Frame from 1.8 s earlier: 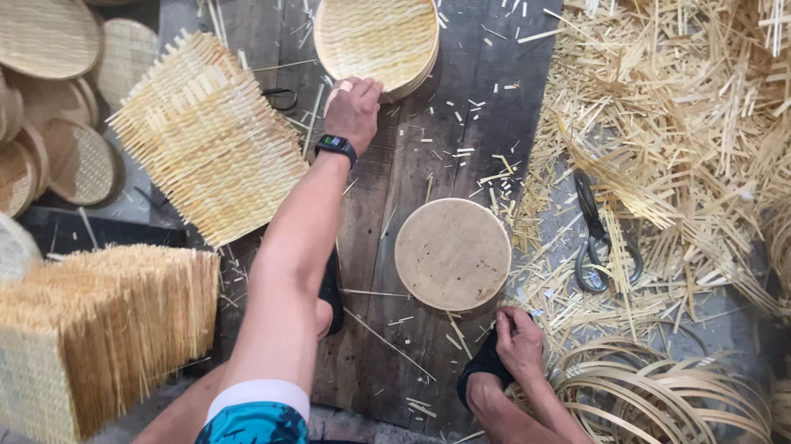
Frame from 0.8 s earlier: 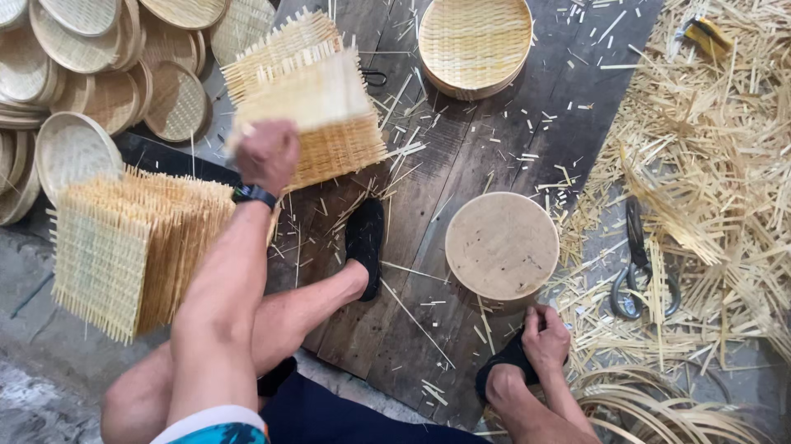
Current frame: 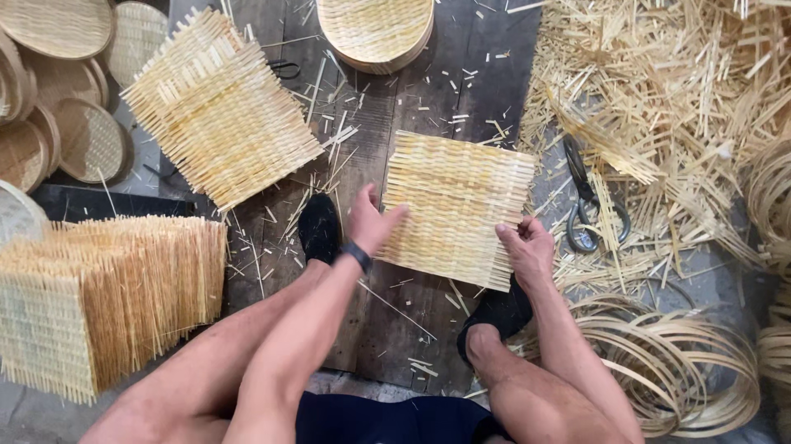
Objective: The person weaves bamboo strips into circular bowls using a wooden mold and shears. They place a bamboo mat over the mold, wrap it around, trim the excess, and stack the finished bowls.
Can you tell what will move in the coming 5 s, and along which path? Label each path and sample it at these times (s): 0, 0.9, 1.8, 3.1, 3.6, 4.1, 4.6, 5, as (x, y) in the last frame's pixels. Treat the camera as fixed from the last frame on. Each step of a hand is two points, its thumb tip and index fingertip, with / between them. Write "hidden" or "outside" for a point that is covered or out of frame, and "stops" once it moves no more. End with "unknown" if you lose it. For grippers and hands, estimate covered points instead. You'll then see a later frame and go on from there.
square woven bamboo mat: (455, 210) (478, 206) stops
single bamboo hoop: hidden hidden hidden (531, 300) (535, 355) (515, 179) (503, 242) (492, 238)
bundle of bamboo hoops: (658, 364) (683, 361) (708, 274) (726, 276) stops
left hand: (402, 207)/(371, 187) (381, 178)/(352, 163) (353, 169)/(330, 157) (491, 242)/(518, 257) (493, 201)/(513, 263) (404, 173)/(432, 186) (447, 176)/(444, 202) (432, 169)/(432, 193)
right hand: (499, 228)/(506, 224) (645, 385)/(685, 321) (787, 301)/outside (546, 253)/(565, 231) (506, 269)/(506, 259) (653, 182)/(605, 191) (584, 200)/(568, 182) (564, 204)/(551, 182)

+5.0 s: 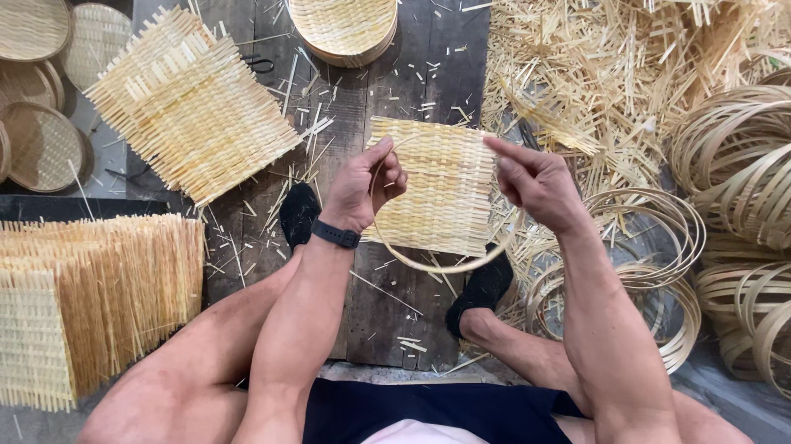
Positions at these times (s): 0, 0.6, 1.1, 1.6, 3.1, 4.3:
square woven bamboo mat: (430, 186) (430, 186) (430, 186) (430, 186) (437, 155) (428, 173)
single bamboo hoop: (445, 201) (421, 190) (421, 182) (422, 185) (433, 176) (426, 183)
left hand: (384, 140)/(387, 162) (369, 171)/(364, 170) (372, 173)/(366, 170) (370, 177)/(364, 173) (430, 127)/(427, 128) (426, 128)/(423, 134)
right hand: (504, 162)/(491, 146) (469, 190)/(475, 172) (467, 184)/(474, 173) (474, 187)/(477, 181) (402, 230)/(405, 182) (445, 137)/(442, 144)

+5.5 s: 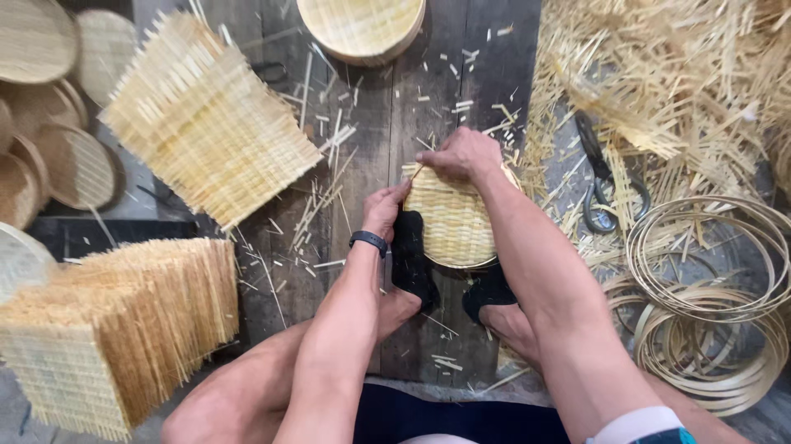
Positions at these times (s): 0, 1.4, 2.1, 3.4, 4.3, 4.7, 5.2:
square woven bamboo mat: (455, 216) (487, 197) (481, 198) (475, 190) (468, 188) (468, 192) (469, 196)
round wooden mold: hidden (485, 197) (481, 197) (475, 192) (468, 192) (470, 194) (471, 198)
large metal shears: (603, 176) (603, 176) (603, 176) (598, 171) (541, 214) (554, 220) (538, 194)
left hand: (406, 183)/(410, 190) (386, 197)/(384, 193) (419, 182)/(416, 169) (485, 226)/(470, 163) (486, 230)/(466, 165) (490, 226)/(467, 165) (483, 230)/(468, 168)
right hand: (417, 158)/(439, 171) (474, 246)/(478, 174) (465, 229)/(473, 164) (643, 178)/(653, 154) (525, 240)/(532, 244) (551, 238)/(588, 225) (541, 204)/(570, 195)

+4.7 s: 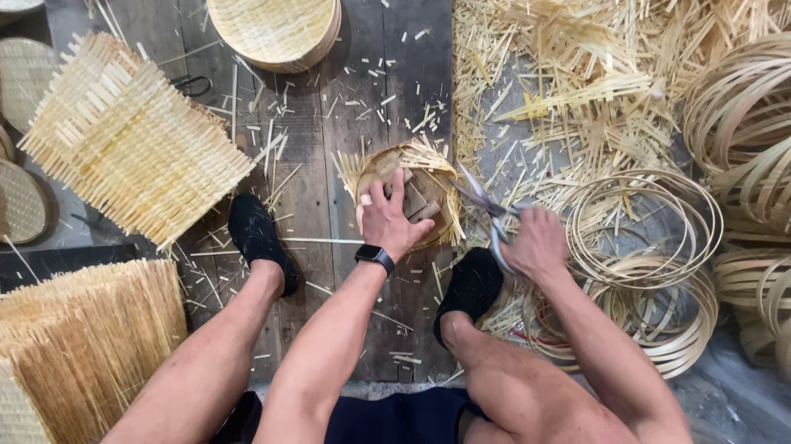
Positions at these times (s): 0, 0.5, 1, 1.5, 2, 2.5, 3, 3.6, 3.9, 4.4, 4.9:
large metal shears: (494, 213) (480, 190) (476, 189) (471, 182) (473, 188) (470, 186) (473, 184) (489, 176) (456, 178) (463, 180) (462, 183)
left hand: (429, 223)/(399, 168) (423, 228)/(401, 170) (411, 235)/(416, 173) (424, 231)/(391, 169) (396, 225)/(412, 170) (427, 223)/(399, 182) (418, 231)/(389, 168) (404, 241)/(415, 175) (391, 234)/(424, 178) (408, 234)/(389, 175) (396, 234)/(408, 177)
right hand: (489, 229)/(525, 215) (480, 199)/(506, 188) (482, 193)/(504, 184) (480, 196)/(504, 187) (487, 186)/(503, 185) (477, 192)/(501, 190) (478, 194)/(503, 187) (491, 192)/(515, 194) (480, 190)/(494, 183) (480, 189)/(498, 184) (478, 190)/(493, 179)

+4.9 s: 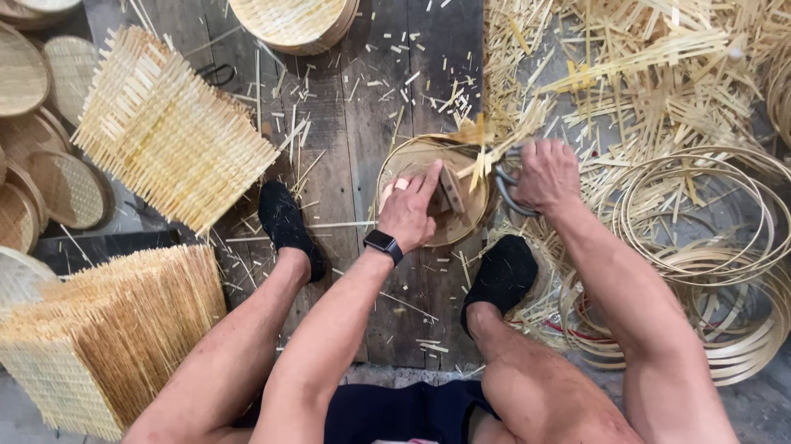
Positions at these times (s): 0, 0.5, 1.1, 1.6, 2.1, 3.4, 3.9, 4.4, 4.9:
large metal shears: (498, 164) (506, 179) (515, 188) (504, 172) (502, 164) (576, 134) stops
left hand: (425, 218)/(437, 159) (465, 209)/(441, 170) (467, 202)/(429, 175) (468, 208)/(435, 175) (465, 218)/(448, 178) (446, 148)/(441, 137) (450, 147)/(440, 138) (390, 185)/(384, 184) (414, 232)/(420, 238)
right hand: (518, 171)/(536, 159) (509, 204)/(543, 184) (536, 194)/(550, 198) (512, 187)/(542, 169) (509, 179)/(539, 159) (503, 186)/(508, 182) (491, 188)/(492, 194) (486, 208)/(486, 204) (488, 219)/(485, 222)

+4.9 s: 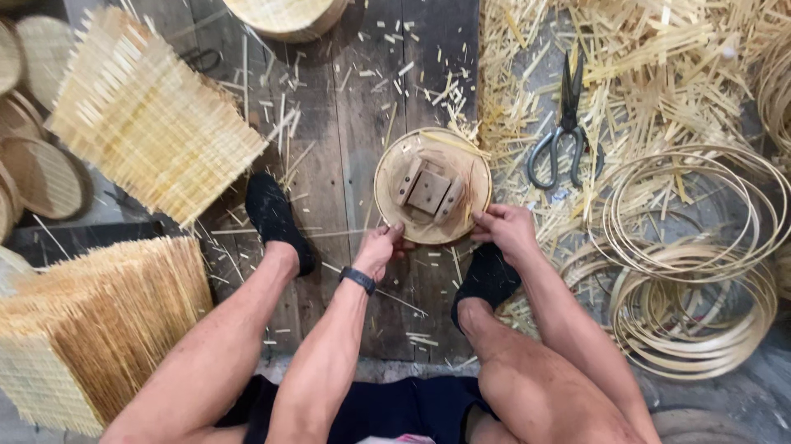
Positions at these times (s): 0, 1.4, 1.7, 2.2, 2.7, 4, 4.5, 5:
square woven bamboo mat: (433, 186) (417, 179) (370, 157) (341, 162) (400, 148) outside outside outside
round wooden mold: (433, 186) (453, 161) (481, 192) (464, 197) (475, 187) (426, 163) stops
left hand: (400, 225)/(407, 231) (429, 166)/(424, 151) (306, 130)/(326, 148) (246, 153)/(284, 152) (334, 179)/(345, 179) (300, 54)/(307, 42) (301, 30)/(306, 22) (238, 156)/(190, 113)
right hand: (475, 212)/(473, 215) (443, 193)/(479, 158) (507, 210)/(509, 168) (515, 214)/(492, 196) (487, 217)/(495, 194) (476, 232)/(473, 226) stops

